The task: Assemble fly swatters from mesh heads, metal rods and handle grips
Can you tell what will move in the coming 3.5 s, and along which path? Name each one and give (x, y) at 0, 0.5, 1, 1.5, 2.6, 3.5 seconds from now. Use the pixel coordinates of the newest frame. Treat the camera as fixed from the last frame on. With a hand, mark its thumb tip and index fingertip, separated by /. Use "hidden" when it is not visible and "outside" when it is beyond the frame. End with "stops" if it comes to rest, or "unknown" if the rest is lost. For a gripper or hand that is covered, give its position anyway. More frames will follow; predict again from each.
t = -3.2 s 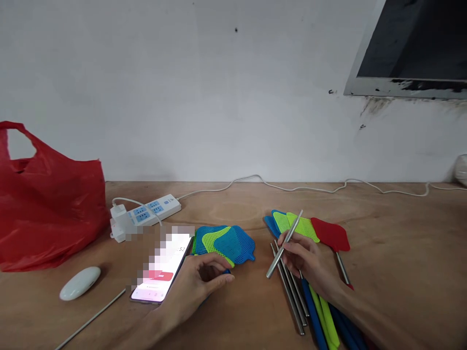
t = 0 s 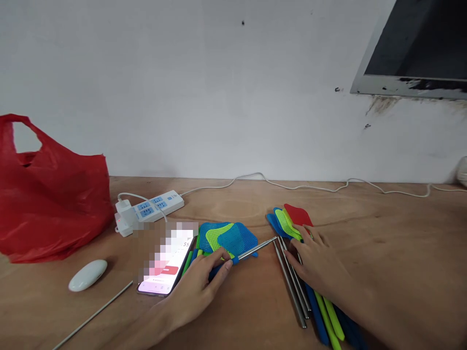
metal rod: (256, 249) (252, 246) (253, 249) (253, 248) (236, 240) (232, 238)
blue handle grip: (216, 271) (214, 269) (215, 272) (214, 271) (210, 274) (206, 300)
blue mesh swatter head: (238, 239) (238, 239) (238, 239) (238, 239) (238, 239) (255, 218)
bunch of assembled fly swatters: (312, 262) (314, 262) (314, 262) (303, 264) stops
right hand: (289, 249)/(290, 250) (283, 246)/(286, 234) (285, 257)/(286, 241) (278, 261)/(276, 246) (267, 245)/(262, 243) (261, 221)/(270, 235)

